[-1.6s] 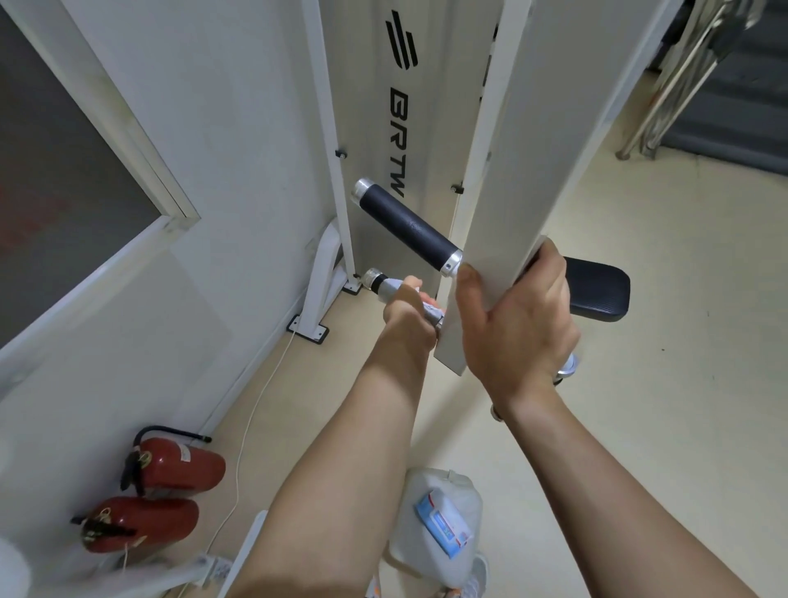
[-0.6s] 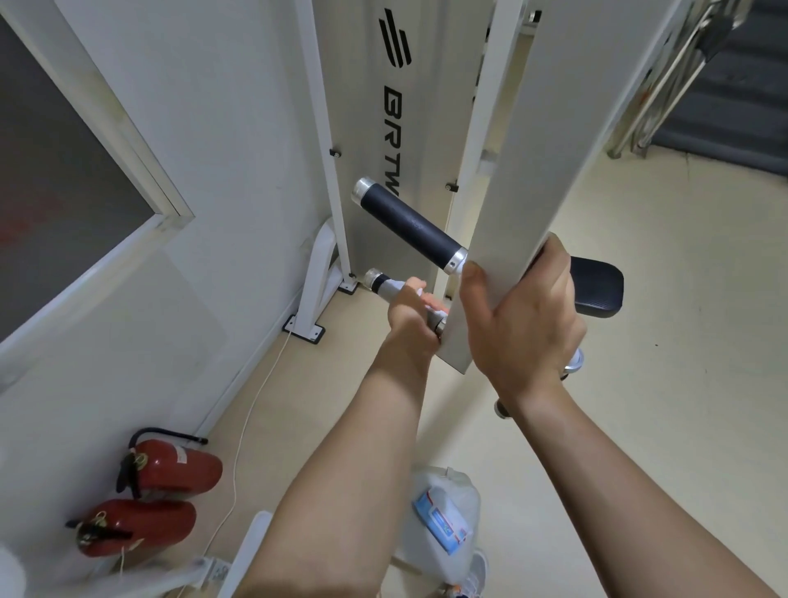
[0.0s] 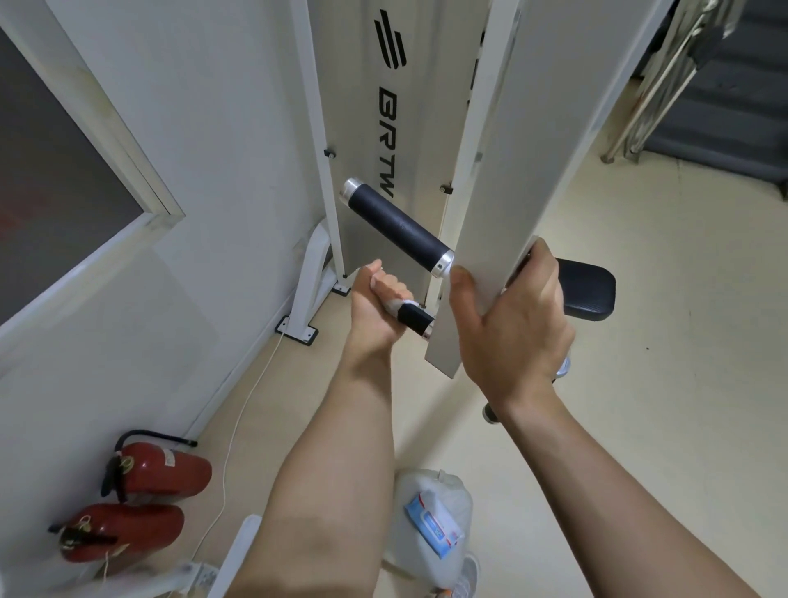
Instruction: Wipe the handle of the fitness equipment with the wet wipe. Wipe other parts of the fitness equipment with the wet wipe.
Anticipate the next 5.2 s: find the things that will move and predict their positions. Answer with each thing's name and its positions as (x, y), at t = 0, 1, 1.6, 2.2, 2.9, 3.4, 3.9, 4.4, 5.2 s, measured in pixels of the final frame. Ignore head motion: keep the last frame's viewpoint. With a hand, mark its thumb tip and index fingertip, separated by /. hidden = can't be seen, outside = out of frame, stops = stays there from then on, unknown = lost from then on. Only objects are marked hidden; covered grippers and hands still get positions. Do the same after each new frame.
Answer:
white wet wipe: (393, 306) (387, 291) (385, 287) (404, 442) (723, 366) (709, 204) (732, 99) (717, 34) (606, 24)
white machine swing arm with black handles: (522, 160) (521, 168) (538, 159) (482, 189) (555, 330) hidden hidden hidden hidden
left hand: (391, 269)/(378, 291) (423, 287)/(408, 303) (378, 267)/(394, 287) (411, 422)/(417, 431) (731, 359)/(710, 349) (684, 204)/(690, 208) (728, 91)/(719, 94) (714, 20)/(704, 25) (598, 25)/(596, 25)
right hand: (461, 265)/(519, 246) (462, 257)/(527, 240) (467, 260)/(528, 246) (470, 326)/(499, 295) (743, 374)/(739, 377) (738, 208)/(730, 201) (747, 95)/(734, 91) (730, 31)/(717, 37) (611, 19)/(613, 13)

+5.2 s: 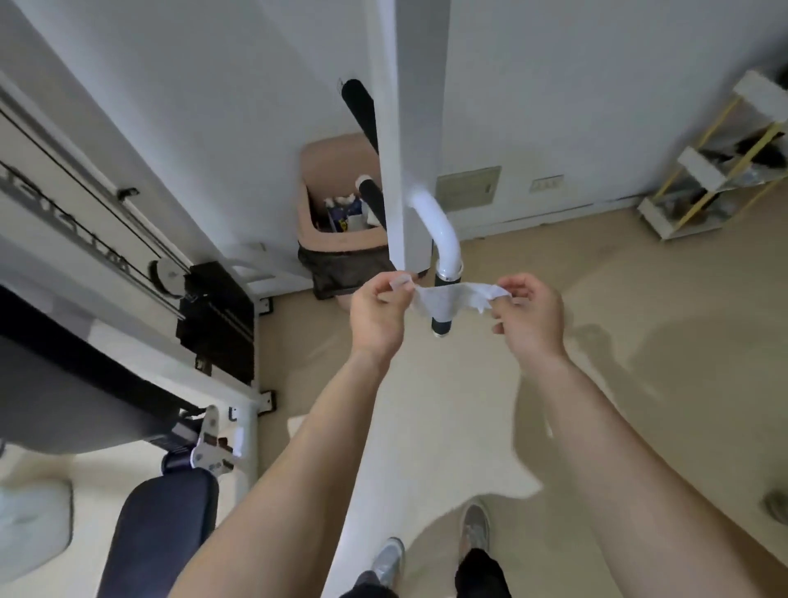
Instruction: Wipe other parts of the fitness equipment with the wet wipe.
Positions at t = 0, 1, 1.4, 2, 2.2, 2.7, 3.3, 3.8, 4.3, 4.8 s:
white wet wipe: (449, 297) (429, 321) (430, 317) (422, 325) (438, 342) (432, 315) (437, 316) (420, 301) (453, 310) (417, 336)
white machine swing arm with black handles: (412, 136) (410, 140) (425, 131) (421, 137) (413, 131) (433, 129) (420, 142) (412, 146) (422, 145) (408, 139)
left hand: (407, 286)/(411, 284) (443, 214)/(416, 255) (465, 207)/(428, 254) (452, 214)/(423, 243) (447, 222)/(415, 262) (468, 211)/(444, 240) (453, 216)/(425, 250) (451, 213)/(428, 255) (454, 216)/(437, 257) (440, 216)/(420, 253)
right hand: (497, 296)/(495, 288) (399, 288)/(428, 296) (423, 287)/(435, 296) (421, 300)/(429, 314) (410, 324)/(429, 317) (433, 287)/(444, 291) (414, 281)/(436, 279) (414, 297)/(416, 289) (422, 293)/(438, 285) (406, 317)/(424, 324)

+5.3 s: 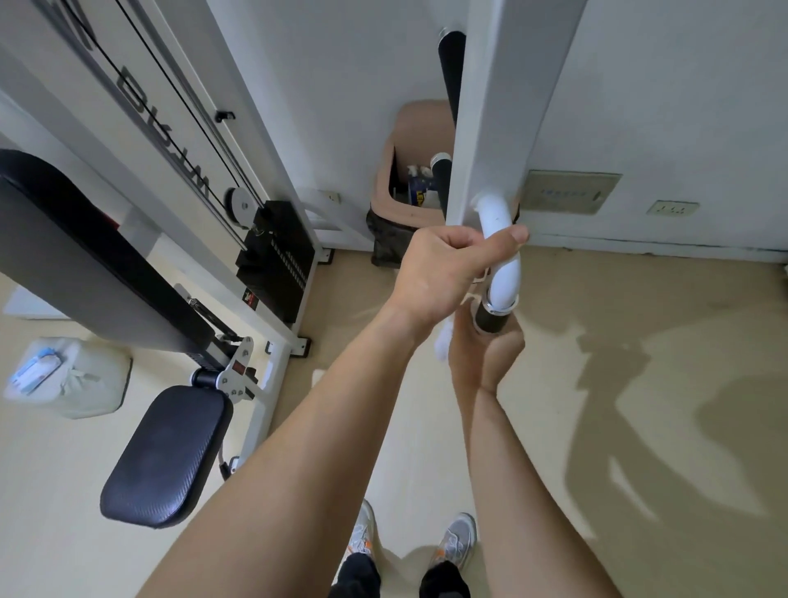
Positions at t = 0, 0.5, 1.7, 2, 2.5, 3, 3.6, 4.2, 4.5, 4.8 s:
white wet wipe: (445, 342) (461, 335) (482, 357) (455, 344) (529, 369) (664, 378) (749, 309) (732, 163) (638, 71) (518, 58)
white machine swing arm with black handles: (508, 117) (528, 98) (528, 87) (529, 79) (518, 87) (508, 55) stops
left hand: (526, 232)/(480, 280) (538, 238)/(496, 277) (532, 239)/(498, 275) (535, 229)/(493, 280) (523, 230)/(503, 279) (654, 326)/(636, 287) (766, 259)/(775, 265) (727, 98)/(720, 90) outside outside
right hand: (468, 301)/(470, 317) (477, 277)/(485, 286) (461, 313)/(484, 315) (464, 310)/(472, 321) (534, 349)/(536, 365) (662, 340)/(637, 324) outside/(718, 260) (731, 153)/(706, 143) (624, 67)/(606, 80) (500, 45)/(493, 64)

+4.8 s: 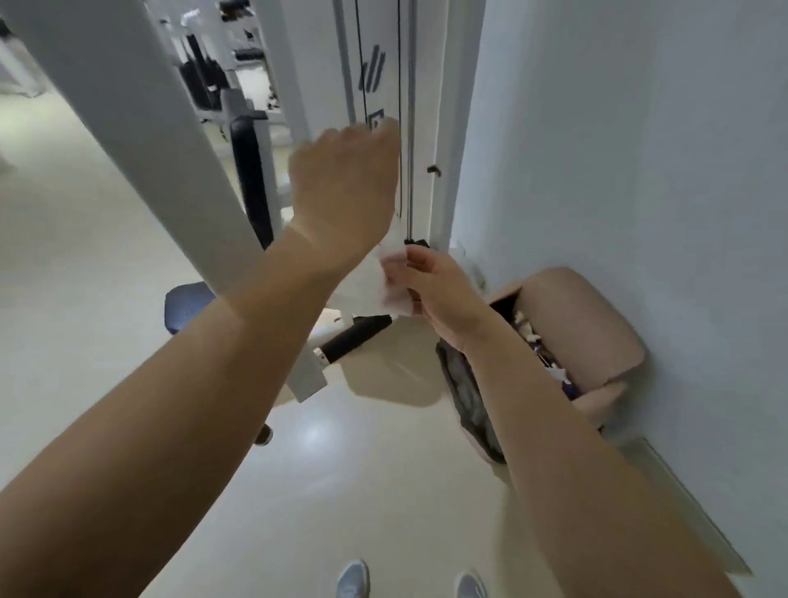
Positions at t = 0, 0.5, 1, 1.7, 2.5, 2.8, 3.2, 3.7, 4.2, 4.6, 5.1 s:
white wet wipe: (376, 281) (376, 251) (322, 293) (339, 275) (374, 306) (374, 255) (311, 288) (376, 274) (366, 282) hidden hidden
white machine swing arm with black handles: (166, 173) (166, 173) (224, 242) (227, 227) (216, 224) (236, 221) (218, 220) (214, 217) (225, 205) (224, 212) (227, 226)
left hand: (359, 154)/(379, 144) (345, 248)/(344, 232) (180, 361)/(202, 361) (196, 353)/(209, 378) (190, 370)/(190, 394) (200, 362)/(202, 385) (185, 354)/(188, 378) (182, 359)/(184, 375) (190, 345)/(194, 366) stops
right hand: (385, 263)/(379, 271) (390, 259)/(393, 209) (337, 304)/(337, 285) (353, 286)/(362, 265) (337, 316)/(340, 305) (328, 291)/(329, 295) (328, 291)/(335, 287) (353, 288)/(349, 278) (336, 299)/(335, 286) (304, 268)/(307, 284) (328, 260)/(329, 265)

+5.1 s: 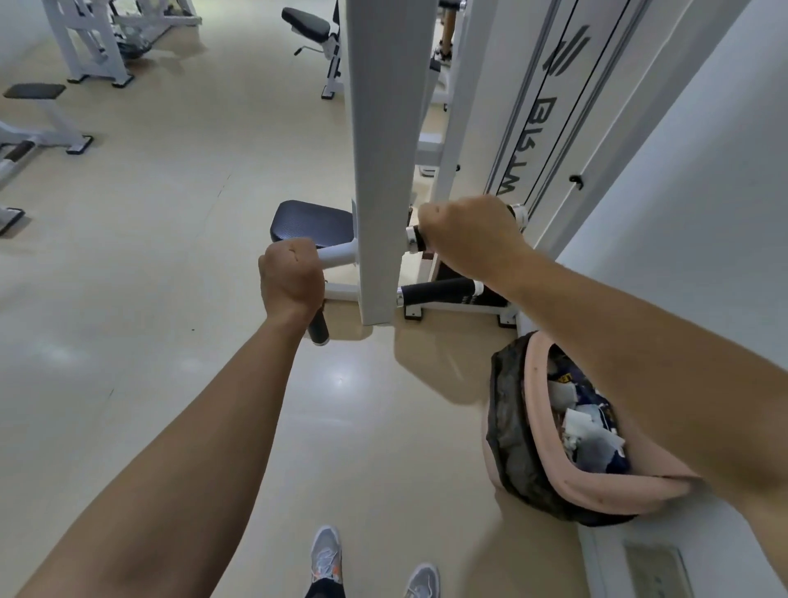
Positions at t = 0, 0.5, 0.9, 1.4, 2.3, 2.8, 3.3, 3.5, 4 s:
white wet wipe: hidden hidden (484, 260) (495, 261) (516, 262) (516, 322) (489, 380) (480, 343) (475, 322)
white machine swing arm with black handles: (385, 160) (384, 159) (372, 158) (390, 157) (383, 169) (382, 201) stops
left hand: (302, 251)/(303, 274) (305, 245)/(304, 267) (296, 254)/(293, 273) (305, 248)/(301, 267) (303, 263)/(304, 292) (328, 284)/(329, 279) (468, 345)/(465, 349) (468, 303)/(464, 296) (447, 290)/(451, 267)
right hand: (453, 229)/(453, 235) (457, 227)/(471, 223) (449, 265)/(450, 252) (427, 247)/(429, 238) (471, 265)/(490, 247) (514, 280)/(505, 294) (498, 380)/(486, 356) (482, 376)/(483, 352) (481, 366)/(487, 364)

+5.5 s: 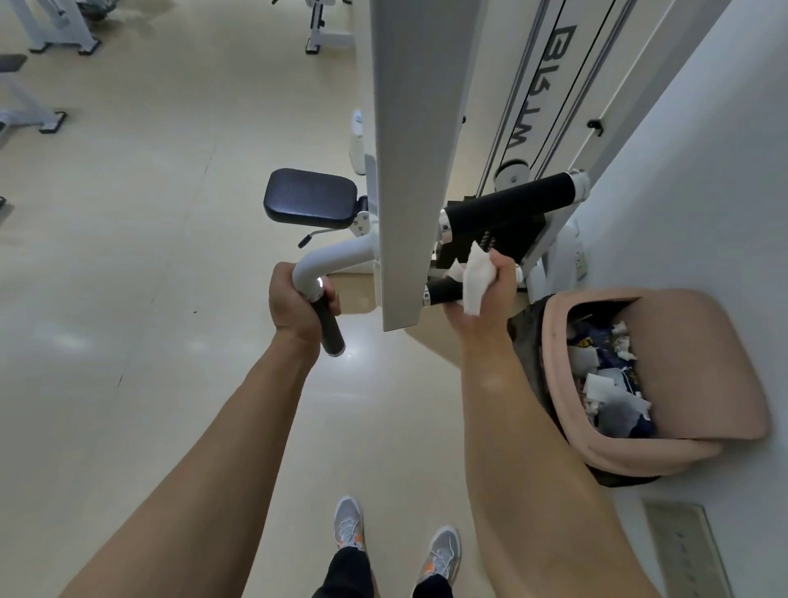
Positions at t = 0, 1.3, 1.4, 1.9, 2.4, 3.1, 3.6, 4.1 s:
white wet wipe: (475, 276) hidden hidden (469, 292) (492, 293) (444, 294) (445, 299) (473, 291)
white machine swing arm with black handles: (416, 160) (417, 179) (418, 178) (427, 174) (421, 182) (422, 167) (421, 170) (422, 157)

